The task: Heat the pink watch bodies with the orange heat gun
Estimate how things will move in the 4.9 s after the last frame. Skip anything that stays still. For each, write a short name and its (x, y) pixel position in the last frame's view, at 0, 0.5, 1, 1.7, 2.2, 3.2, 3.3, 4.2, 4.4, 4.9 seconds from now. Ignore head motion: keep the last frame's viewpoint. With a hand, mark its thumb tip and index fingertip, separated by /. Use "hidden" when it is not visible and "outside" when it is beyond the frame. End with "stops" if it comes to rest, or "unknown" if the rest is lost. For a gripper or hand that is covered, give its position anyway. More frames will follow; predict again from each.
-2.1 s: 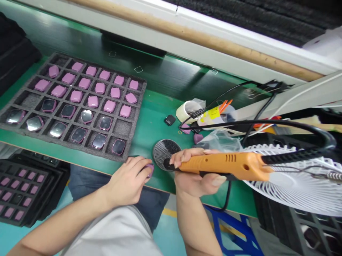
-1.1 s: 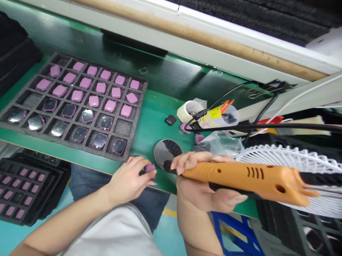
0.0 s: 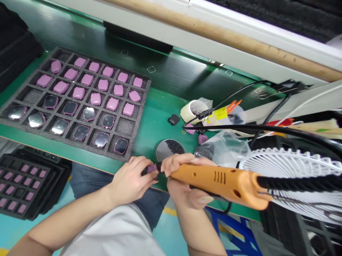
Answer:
orange corded hand tool: (214, 181) (245, 180) (231, 168) (247, 181) (229, 183) (211, 184) (214, 178) (229, 172) (250, 186) (229, 184)
right hand: (211, 206)/(195, 163) (244, 197)/(217, 160) (236, 186)/(210, 155) (249, 198)/(218, 160) (242, 212)/(205, 166) (212, 211)/(188, 164) (217, 209)/(193, 164) (237, 194)/(209, 160) (255, 208)/(217, 167) (236, 211)/(206, 167)

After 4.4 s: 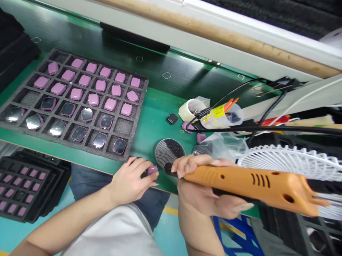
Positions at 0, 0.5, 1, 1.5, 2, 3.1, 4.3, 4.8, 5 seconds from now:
orange corded hand tool: (246, 183) (226, 182) (215, 185) (248, 183) (240, 180) (226, 157) (220, 168) (212, 169) (208, 170)
pink watch body: (151, 171) (151, 170) (151, 170) (151, 177) (125, 128) stops
pink watch body: (127, 110) (127, 110) (127, 110) (127, 110) (127, 110) (149, 168) stops
left hand: (155, 181)/(157, 174) (156, 182)/(158, 174) (156, 181)/(157, 174) (154, 183)/(158, 172) (129, 120)/(128, 122) (147, 174)/(154, 170) (152, 174)/(156, 169) stops
right hand: (251, 205)/(214, 165) (233, 208)/(203, 166) (219, 214)/(192, 167) (257, 203)/(216, 162) (254, 204)/(214, 165) (219, 162)/(232, 144) (223, 189)/(218, 149) (214, 194)/(188, 156) (203, 195)/(180, 160)

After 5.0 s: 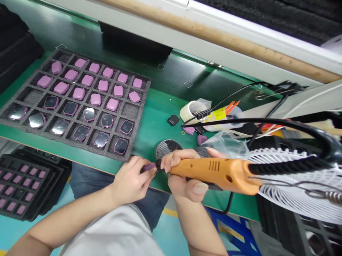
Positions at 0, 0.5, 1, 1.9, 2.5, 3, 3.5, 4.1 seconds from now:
orange corded hand tool: (209, 171) (230, 172) (228, 163) (240, 178) (217, 175) (208, 177) (235, 168) (229, 167)
pink watch body: (149, 166) (148, 166) (151, 170) (150, 168) (150, 168) (150, 168) (151, 170) (153, 172)
left hand: (152, 174)/(155, 171) (153, 175)/(156, 167) (153, 178)/(155, 171) (156, 179)/(157, 172) (156, 179)/(157, 173) (156, 178)/(156, 173) (152, 180)/(157, 174) (152, 176)/(156, 174)
right hand: (205, 196)/(181, 161) (231, 190)/(226, 152) (232, 173)/(227, 148) (253, 204)/(238, 156) (223, 200)/(214, 154) (203, 200)/(204, 154) (245, 186)/(233, 152) (234, 180)/(223, 150)

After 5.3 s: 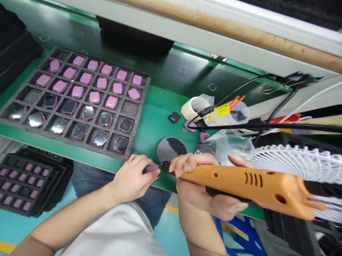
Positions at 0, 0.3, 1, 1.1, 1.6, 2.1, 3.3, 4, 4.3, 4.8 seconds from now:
orange corded hand tool: (240, 183) (227, 179) (210, 181) (209, 180) (234, 163) (230, 162) (234, 179) (218, 180) (215, 179) (239, 180)
pink watch body: (152, 168) (151, 168) (150, 169) (150, 168) (152, 169) (154, 169) (153, 167) (153, 167) (153, 167) (120, 104)
left hand: (156, 175)/(158, 173) (156, 176)/(159, 172) (155, 174)/(159, 173) (155, 174)/(159, 173) (150, 175)/(159, 168) (152, 176)/(158, 168) (158, 179)/(159, 171) (158, 178)/(159, 172) (158, 177)/(158, 171) (118, 113)/(131, 102)
right hand: (252, 213)/(231, 158) (232, 203)/(221, 156) (208, 210)/(197, 152) (205, 208)/(202, 156) (244, 178)/(222, 149) (239, 179)/(216, 149) (242, 206)/(219, 159) (221, 211)/(205, 160) (215, 207)/(203, 158) (249, 208)/(226, 161)

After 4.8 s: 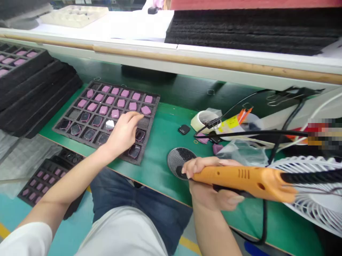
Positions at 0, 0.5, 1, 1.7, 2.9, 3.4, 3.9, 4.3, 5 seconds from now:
orange corded hand tool: (235, 178) (238, 178) (233, 163) (224, 160) (218, 167) (221, 167) (224, 168) (228, 161) (240, 169)
pink watch body: (136, 118) (146, 122) stops
pink watch body: (129, 117) (129, 117) (130, 115) (160, 168) stops
left hand: (134, 126)/(144, 117) (138, 125)/(149, 115) (130, 117)/(128, 107) (162, 180)/(168, 175) (164, 182)/(169, 178) (163, 181)/(168, 178) (161, 181)/(170, 174) (153, 180)/(170, 179) (164, 184)/(171, 179)
right hand: (244, 203)/(224, 163) (243, 200)/(226, 162) (219, 164)/(242, 150) (219, 165)/(224, 150) (218, 186)/(197, 158) unknown

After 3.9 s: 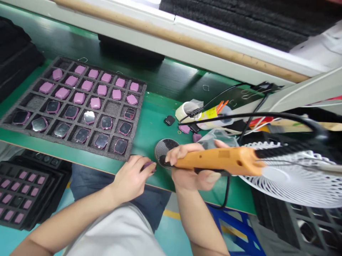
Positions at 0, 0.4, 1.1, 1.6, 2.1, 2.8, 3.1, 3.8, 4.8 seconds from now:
orange corded hand tool: (215, 160) (216, 152) (231, 161) (210, 159) (202, 164) (217, 154) (215, 153) (214, 154) (215, 166)
left hand: (148, 171)/(157, 164) (140, 171)/(157, 168) (152, 174)/(157, 169) (152, 174)/(157, 169) (153, 174)/(156, 169) (146, 175)/(157, 167) (153, 174)/(156, 165) (153, 174)/(157, 166) (148, 173)/(156, 168)
right hand: (216, 173)/(210, 140) (217, 160)/(214, 140) (239, 180)/(227, 144) (220, 178)/(208, 142) (203, 185)/(195, 146) (218, 163)/(207, 143) (213, 163)/(204, 142) (218, 167)/(204, 143) (223, 189)/(204, 151)

